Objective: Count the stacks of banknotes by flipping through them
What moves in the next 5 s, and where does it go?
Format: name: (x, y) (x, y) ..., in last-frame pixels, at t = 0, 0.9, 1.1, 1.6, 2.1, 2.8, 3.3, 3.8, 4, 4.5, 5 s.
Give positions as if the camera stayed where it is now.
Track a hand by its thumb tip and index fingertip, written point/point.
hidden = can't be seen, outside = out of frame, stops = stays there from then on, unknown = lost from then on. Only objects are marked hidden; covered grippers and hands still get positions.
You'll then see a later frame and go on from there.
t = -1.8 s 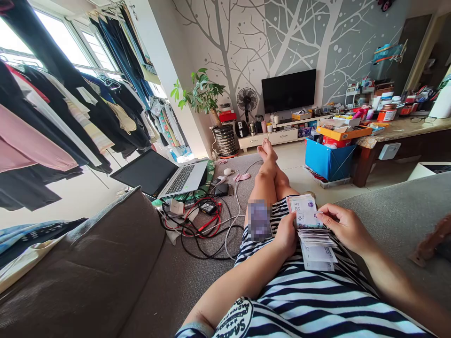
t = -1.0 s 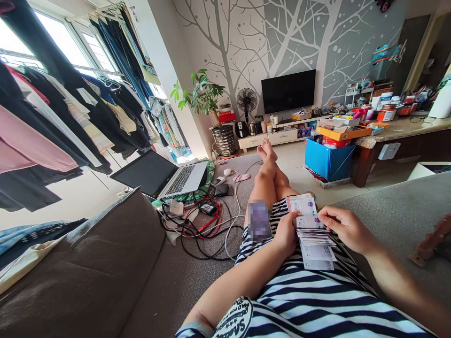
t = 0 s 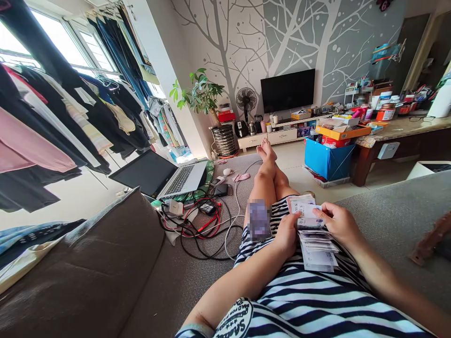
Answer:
right hand: (313, 210)/(321, 221) (317, 215)/(319, 225) (317, 215)/(320, 226) (316, 217)/(320, 227) (319, 209)/(325, 225) (317, 211)/(321, 223) (317, 213)/(317, 220) (317, 214)/(322, 222) (317, 216)/(321, 223) (318, 220)/(321, 230) (312, 215)/(323, 225)

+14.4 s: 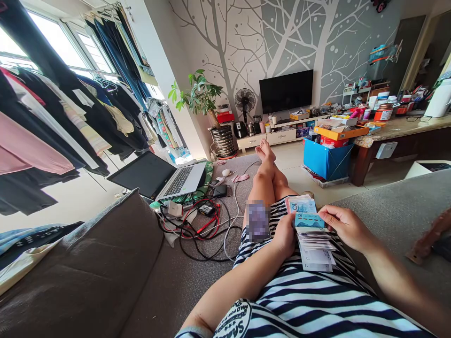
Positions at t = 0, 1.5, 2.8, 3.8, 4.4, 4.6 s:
right hand: (318, 213)/(322, 226) (318, 214)/(322, 224) (316, 211)/(325, 222) (320, 217)/(322, 227) (320, 231)/(328, 240) (321, 230)/(325, 241)

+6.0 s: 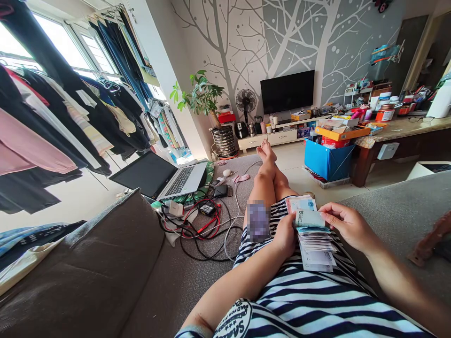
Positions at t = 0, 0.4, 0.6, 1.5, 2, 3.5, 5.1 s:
right hand: (319, 214)/(319, 220) (321, 217)/(322, 225) (322, 220)/(324, 228) (316, 212)/(326, 224) (318, 216)/(323, 226) (323, 225)/(328, 239) (320, 216)/(321, 223)

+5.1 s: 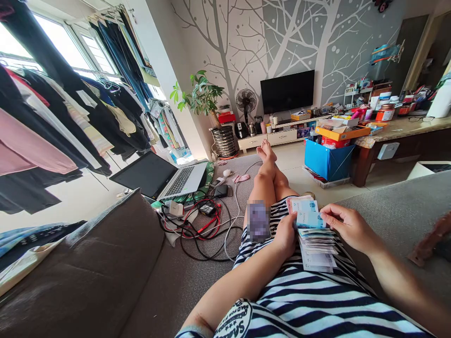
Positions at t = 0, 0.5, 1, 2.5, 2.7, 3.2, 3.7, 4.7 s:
right hand: (320, 216)/(321, 223) (321, 222)/(325, 232) (322, 225)/(326, 240) (318, 217)/(320, 223) (319, 217)/(319, 225) (314, 208)/(314, 228) (313, 228)/(317, 236) (309, 214)/(315, 224)

